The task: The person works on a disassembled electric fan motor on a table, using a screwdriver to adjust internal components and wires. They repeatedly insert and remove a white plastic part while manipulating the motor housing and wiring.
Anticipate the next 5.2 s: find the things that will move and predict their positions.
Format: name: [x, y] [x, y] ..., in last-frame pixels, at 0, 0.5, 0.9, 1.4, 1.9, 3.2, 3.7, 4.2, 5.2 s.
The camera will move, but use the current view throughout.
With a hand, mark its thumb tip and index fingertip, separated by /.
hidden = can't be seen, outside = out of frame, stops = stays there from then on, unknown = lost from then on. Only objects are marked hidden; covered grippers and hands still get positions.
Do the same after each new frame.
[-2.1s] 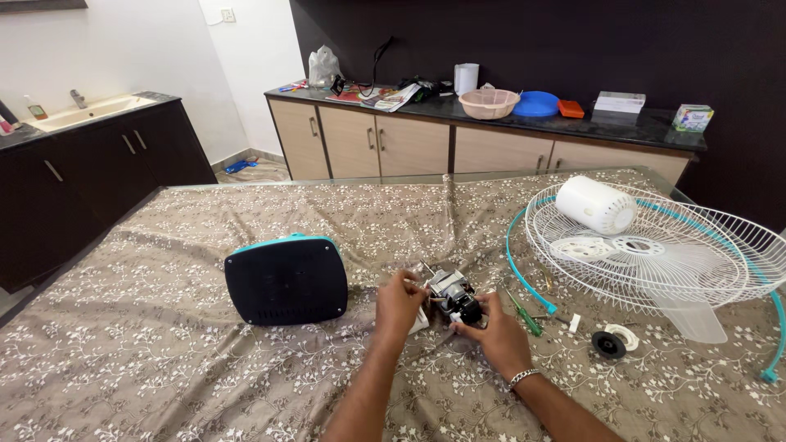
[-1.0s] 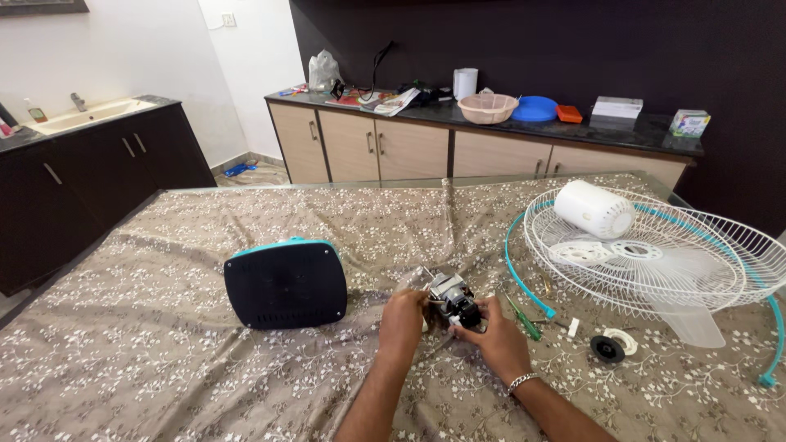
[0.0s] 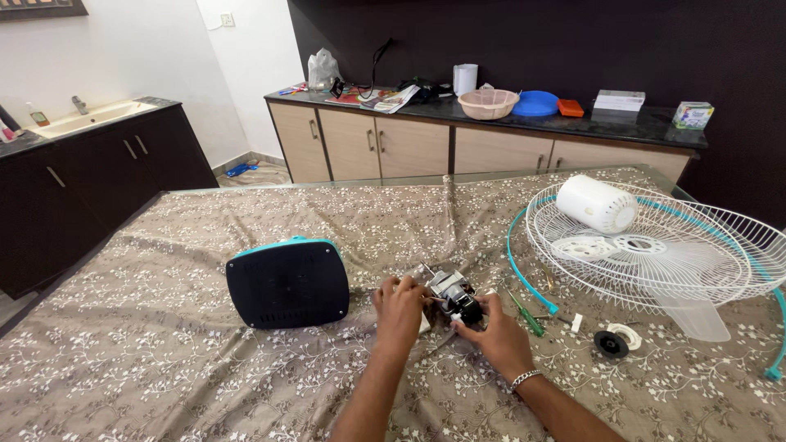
left hand: [424, 301]/[427, 293] [438, 322]/[427, 299] [436, 315]/[425, 299] [438, 318]/[424, 300] [431, 319]/[425, 307] [425, 323]/[427, 318] [433, 326]/[426, 319] [415, 315]/[398, 293] [411, 284]/[404, 278]
right hand: [454, 324]/[480, 301] [455, 324]/[481, 301] [454, 326]/[481, 302] [455, 326]/[481, 302] [455, 326]/[478, 300] [450, 340]/[450, 297] [449, 338]/[454, 295] [444, 345]/[452, 298] [459, 321]/[476, 296]

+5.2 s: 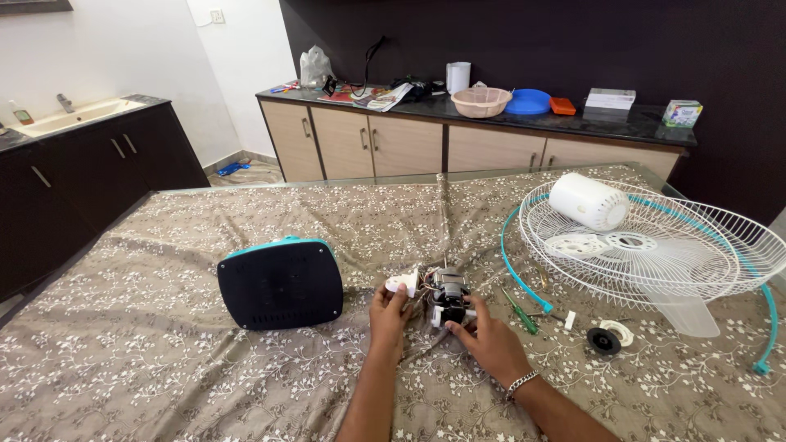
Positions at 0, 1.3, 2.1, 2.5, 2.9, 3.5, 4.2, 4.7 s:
left hand: [403, 286]/[396, 280] [398, 291]/[413, 294] [411, 299]/[413, 291] [410, 294]/[420, 288] [412, 290]/[417, 277] [450, 337]/[428, 270] [448, 308]/[418, 266] [452, 315]/[441, 274]
right hand: [451, 324]/[469, 298] [449, 324]/[479, 298] [467, 300]/[477, 299] [477, 297]/[479, 291] [471, 301]/[480, 290] [479, 304]/[464, 300] [506, 282]/[489, 278] [479, 302]/[481, 286]

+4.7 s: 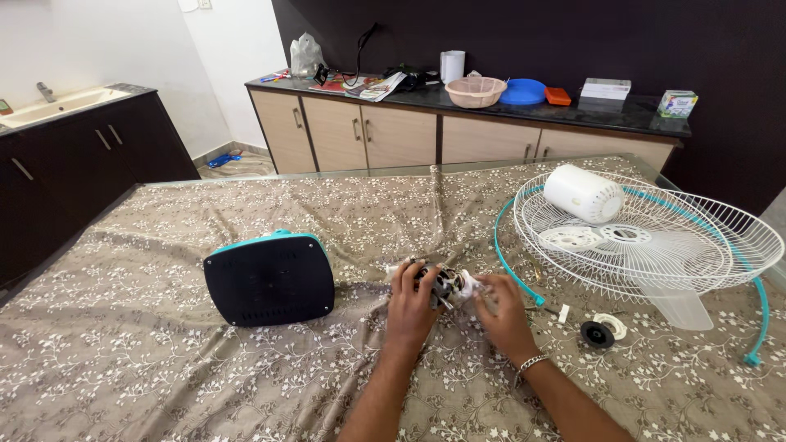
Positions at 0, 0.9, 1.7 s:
left hand: [447, 308]/[436, 267] [448, 320]/[454, 285] [450, 321]/[453, 286]
right hand: [474, 295]/[476, 279] [460, 310]/[462, 294] [465, 301]/[467, 291]

